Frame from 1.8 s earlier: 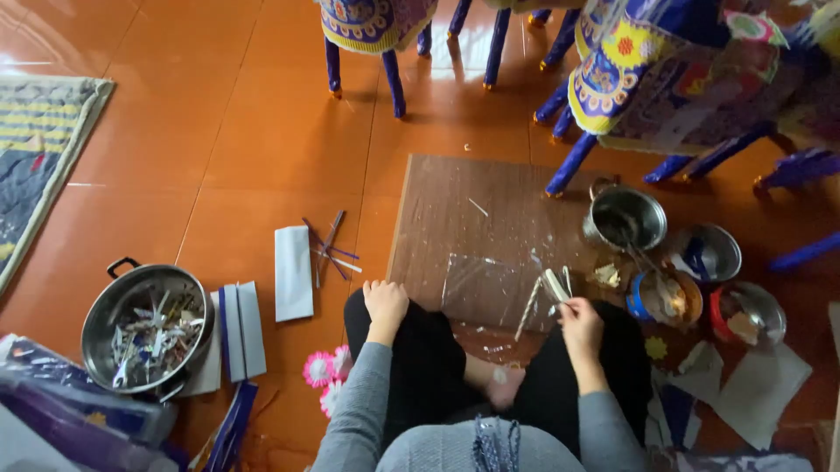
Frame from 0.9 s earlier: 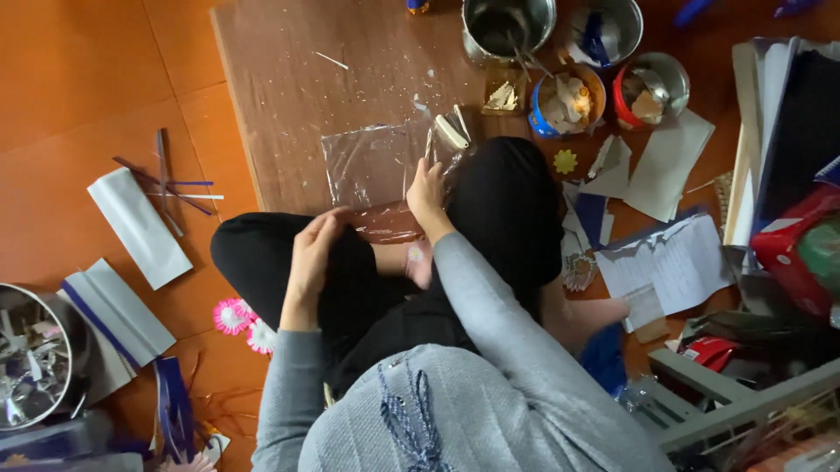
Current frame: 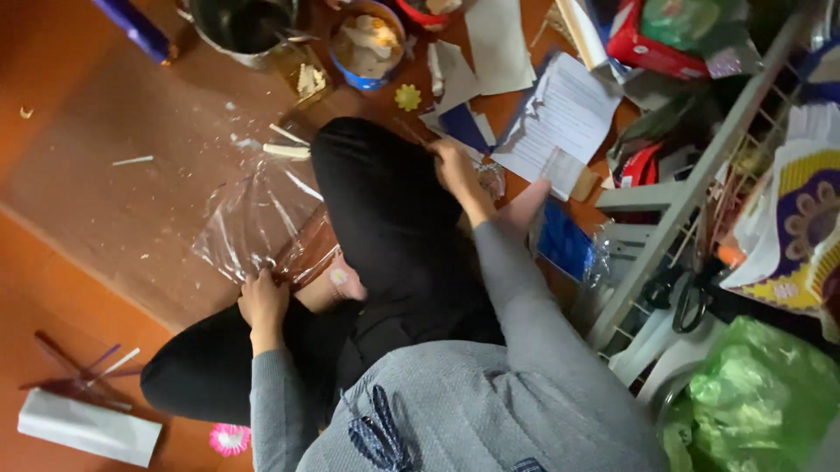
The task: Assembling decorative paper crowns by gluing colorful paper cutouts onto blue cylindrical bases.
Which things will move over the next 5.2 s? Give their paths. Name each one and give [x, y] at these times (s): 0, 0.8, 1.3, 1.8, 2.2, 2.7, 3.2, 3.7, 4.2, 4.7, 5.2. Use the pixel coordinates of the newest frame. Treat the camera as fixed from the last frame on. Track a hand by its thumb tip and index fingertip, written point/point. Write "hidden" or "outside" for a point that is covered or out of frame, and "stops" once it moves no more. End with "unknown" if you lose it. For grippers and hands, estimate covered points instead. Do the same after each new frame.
clear plastic bag: [265, 226] [264, 246] [275, 239] [264, 250] [263, 244] [285, 219] [283, 240] [280, 266] [202, 357] outside outside
blue paper crown base: hidden hidden hidden hidden hidden hidden hidden hidden hidden [159, 398] [193, 377]
blue paper crown base: hidden hidden hidden outside outside outside outside [599, 157] [194, 297] [207, 430] [241, 405]
left hand: [288, 282]/[272, 281] [341, 277]/[336, 263] [347, 262]/[338, 273] [338, 271]/[333, 247] [344, 275]/[340, 251] [355, 280]/[343, 257] unknown
right hand: [437, 155]/[429, 146] [457, 199]/[464, 213] [469, 208]/[476, 215] [524, 201]/[535, 193] [531, 185]/[534, 190] [695, 63]/[714, 47] [788, 61]/[833, 74] [714, 56]/[679, 46] [295, 295]/[269, 250] [269, 288]/[240, 255] [288, 287]/[268, 265]

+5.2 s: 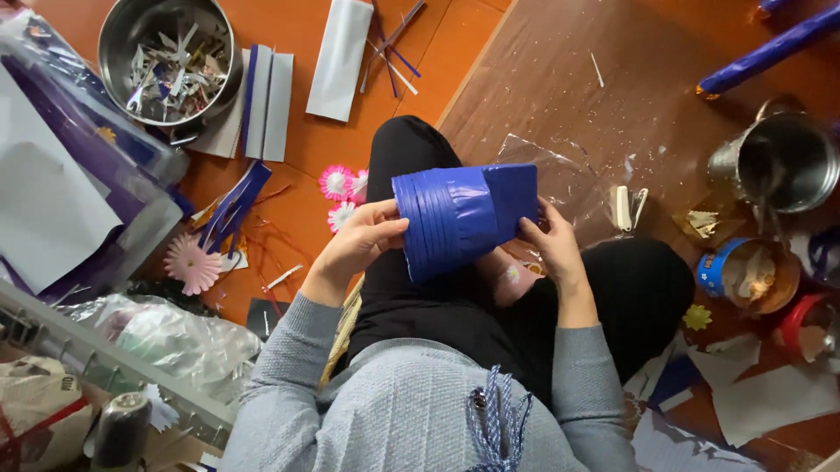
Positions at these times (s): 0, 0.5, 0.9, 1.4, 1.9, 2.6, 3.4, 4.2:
blue paper crown base: [512, 197] [513, 195] [512, 199] [508, 206] [514, 175] outside stops
blue paper crown base: hidden hidden hidden hidden hidden [459, 188] outside outside
blue paper crown base: hidden hidden hidden hidden hidden hidden [462, 57] outside
blue paper crown base: [441, 223] [440, 220] [437, 220] [431, 217] [384, 191] [376, 206] [357, 207] [370, 200]
left hand: [411, 221]/[424, 203] [414, 222]/[422, 209] [430, 220]/[423, 211] [436, 215]/[418, 199] [378, 185]/[354, 171] [365, 195]/[351, 183] [328, 194]/[320, 192] [337, 169]/[342, 176]
right hand: [519, 222]/[531, 196] [519, 222]/[530, 196] [516, 223]/[528, 197] [523, 213]/[528, 199] [547, 190]/[552, 181] [474, 189]/[473, 165] [512, 141]/[499, 152] [463, 173]/[466, 177]

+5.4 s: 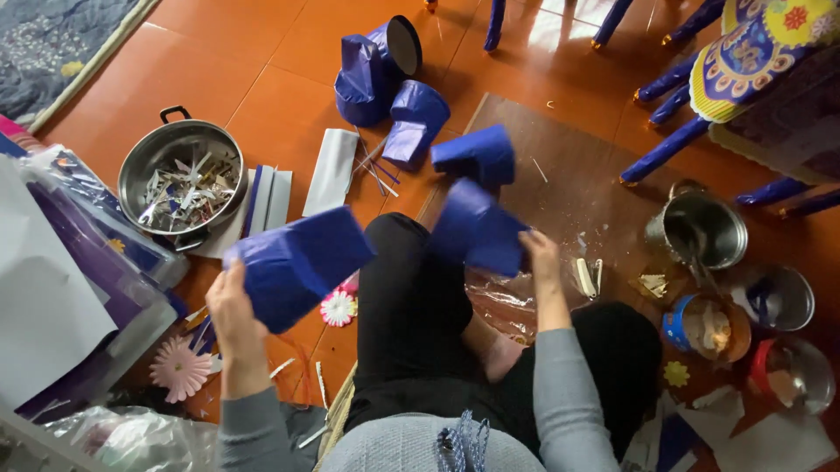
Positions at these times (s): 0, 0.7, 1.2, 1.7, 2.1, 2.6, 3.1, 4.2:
blue paper crown base: [478, 229] [470, 134] stops
blue paper crown base: hidden [398, 287] [455, 174] [384, 101] stops
blue paper crown base: hidden hidden hidden [413, 268] [478, 224] [428, 151] stops
blue paper crown base: [299, 266] [385, 299] [375, 289] [366, 279] [316, 226] [337, 164] stops
folded white paper: [331, 170] [331, 170] [331, 170] [331, 170] [331, 170] [344, 204] [338, 198] outside
left hand: [242, 258]/[265, 263] [304, 281]/[313, 280] unknown
right hand: [511, 236]/[512, 233] [429, 269]/[434, 270] [485, 236]/[481, 233] [458, 264]/[459, 256] [516, 246]/[514, 254] [466, 232]/[471, 224] [462, 262]/[459, 255] [464, 256]/[462, 254]

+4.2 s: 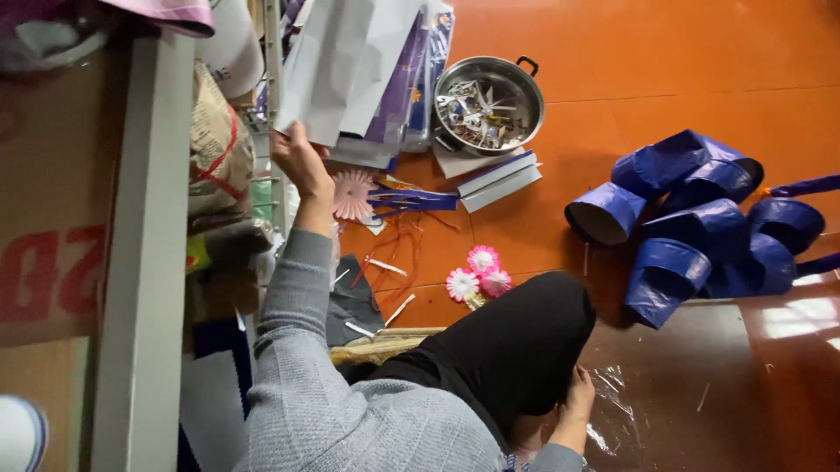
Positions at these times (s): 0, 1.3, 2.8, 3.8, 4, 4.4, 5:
clear plastic bag: [610, 406] [610, 406] [589, 401] [573, 363] [583, 381] [603, 410] [616, 412]
left hand: [296, 127]/[301, 125] [144, 176]/[135, 173] [553, 378]/[549, 366] [524, 330]/[531, 326] [535, 346]/[536, 338] [553, 376]/[555, 371] [559, 366]/[563, 365]
right hand: [575, 364]/[572, 359] [589, 348]/[592, 344] outside outside outside outside outside

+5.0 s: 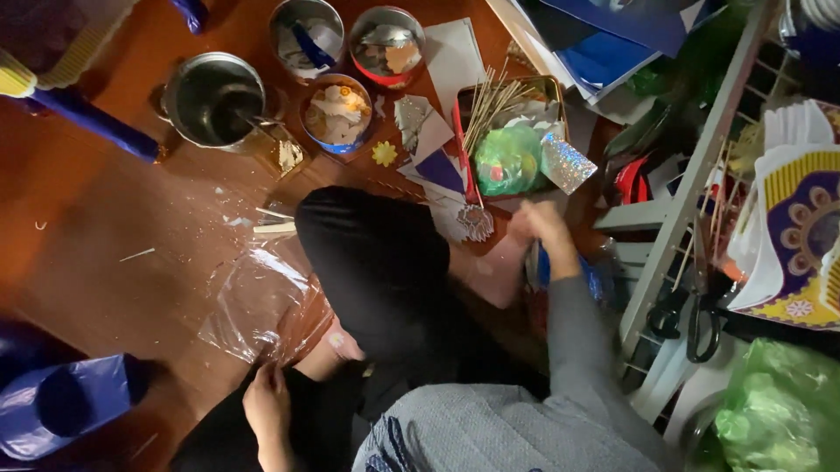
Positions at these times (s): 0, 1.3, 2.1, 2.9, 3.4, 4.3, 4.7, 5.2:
small green plastic bundle: [508, 160] [508, 160] [497, 160] [555, 216] [581, 254] stops
holographic foil piece: [566, 163] [566, 163] [566, 163] [566, 163] [566, 163] [566, 163] [566, 163] [548, 167]
white scalloped paper cutouts: hidden hidden hidden [498, 128] [508, 125] [469, 155] [366, 292] [364, 304]
left hand: [278, 371]/[274, 365] [290, 377]/[285, 374] [284, 373]/[279, 371] [281, 364]/[276, 361] [283, 361]/[279, 359] [310, 330]/[306, 316] [359, 298]/[366, 287] [356, 315]/[379, 304]
right hand: [523, 207]/[516, 221] [472, 96]/[464, 94] [484, 189]/[500, 159] [548, 200]/[570, 191] [514, 159]/[502, 153] [482, 156]/[474, 136] [420, 208]/[416, 198] [573, 171]/[586, 152]

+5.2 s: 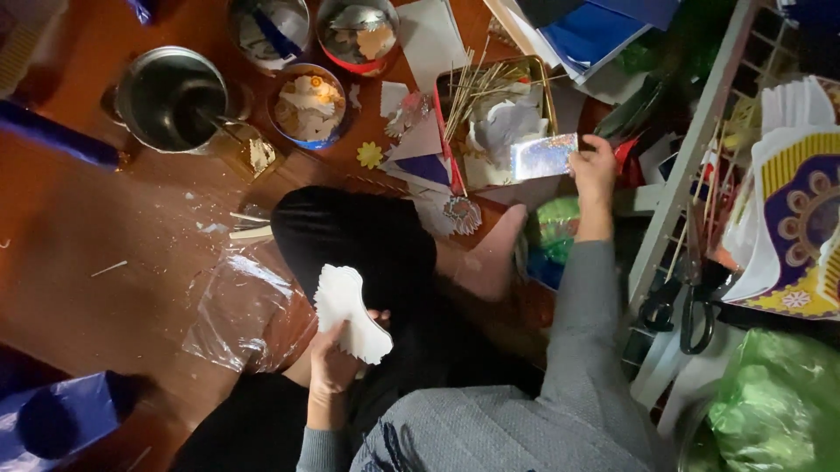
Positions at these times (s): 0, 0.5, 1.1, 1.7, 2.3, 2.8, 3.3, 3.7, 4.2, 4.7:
blue paper crown base: [55, 417] [55, 417] [55, 417] [55, 417] [55, 417] [55, 417] [55, 417] [55, 417] [59, 426] [85, 392]
white scalloped paper cutouts: [350, 312] [353, 316] [353, 321] [354, 321] [365, 313] [306, 346] [278, 323] [318, 304] [324, 316] [324, 316]
white scalloped paper cutouts: [503, 128] [503, 128] [495, 135] [495, 131] [505, 137] [495, 148] [317, 280] [341, 277] stops
left hand: [344, 322]/[368, 309] [344, 327]/[370, 311] [343, 332]/[366, 312] [342, 331]/[365, 311] [352, 321]/[365, 317] [291, 372]/[276, 355] [264, 356]/[252, 347] [293, 335]/[280, 327] [39, 448]/outside [101, 433]/[82, 435]
right hand: [571, 157]/[585, 137] [514, 122]/[503, 103] [504, 129]/[506, 113] [509, 146]/[498, 126] [503, 159]/[503, 141] [505, 143]/[514, 126] [286, 284]/[286, 265] [297, 283]/[305, 275] [279, 290]/[282, 277] [242, 229]/[232, 227]

